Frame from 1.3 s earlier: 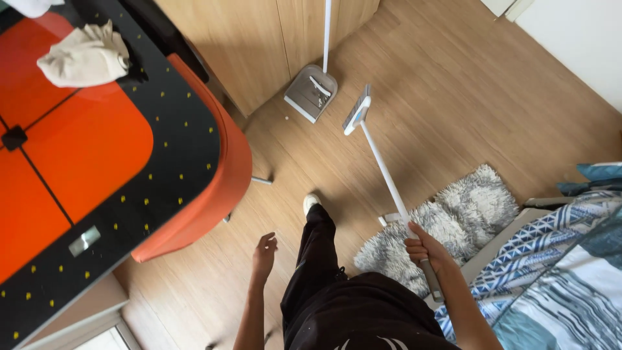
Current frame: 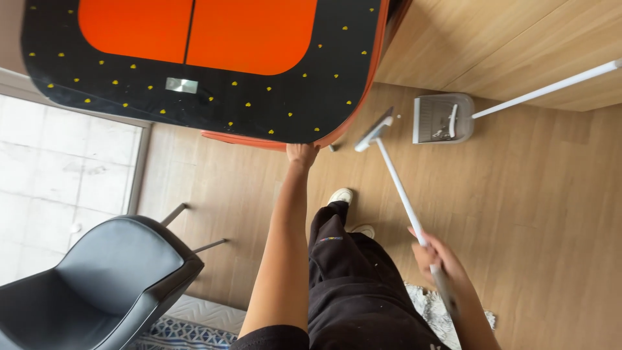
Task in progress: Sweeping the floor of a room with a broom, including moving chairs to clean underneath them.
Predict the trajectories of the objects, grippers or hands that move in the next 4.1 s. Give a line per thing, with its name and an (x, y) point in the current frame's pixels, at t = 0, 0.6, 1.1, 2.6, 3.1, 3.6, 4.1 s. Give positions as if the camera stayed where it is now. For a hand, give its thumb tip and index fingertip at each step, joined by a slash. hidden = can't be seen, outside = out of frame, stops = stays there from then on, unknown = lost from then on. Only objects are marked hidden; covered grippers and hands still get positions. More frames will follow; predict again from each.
white long-handled broom: (399, 190) (343, 150) (380, 228) (404, 342) (355, 222) (332, 197) (309, 195)
orange leather chair: (282, 142) (261, 143) (290, 161) (251, 327) (254, 319) (248, 304) (253, 301)
left hand: (321, 146)/(312, 131) (292, 146)/(291, 130) (306, 198)/(313, 182) outside outside (248, 348)/outside (245, 349)/outside
right hand: (418, 237)/(425, 248) (345, 147)/(347, 152) (411, 234)/(416, 237) outside (405, 265)/(409, 275) (376, 216)/(378, 225) (335, 206)/(337, 215)

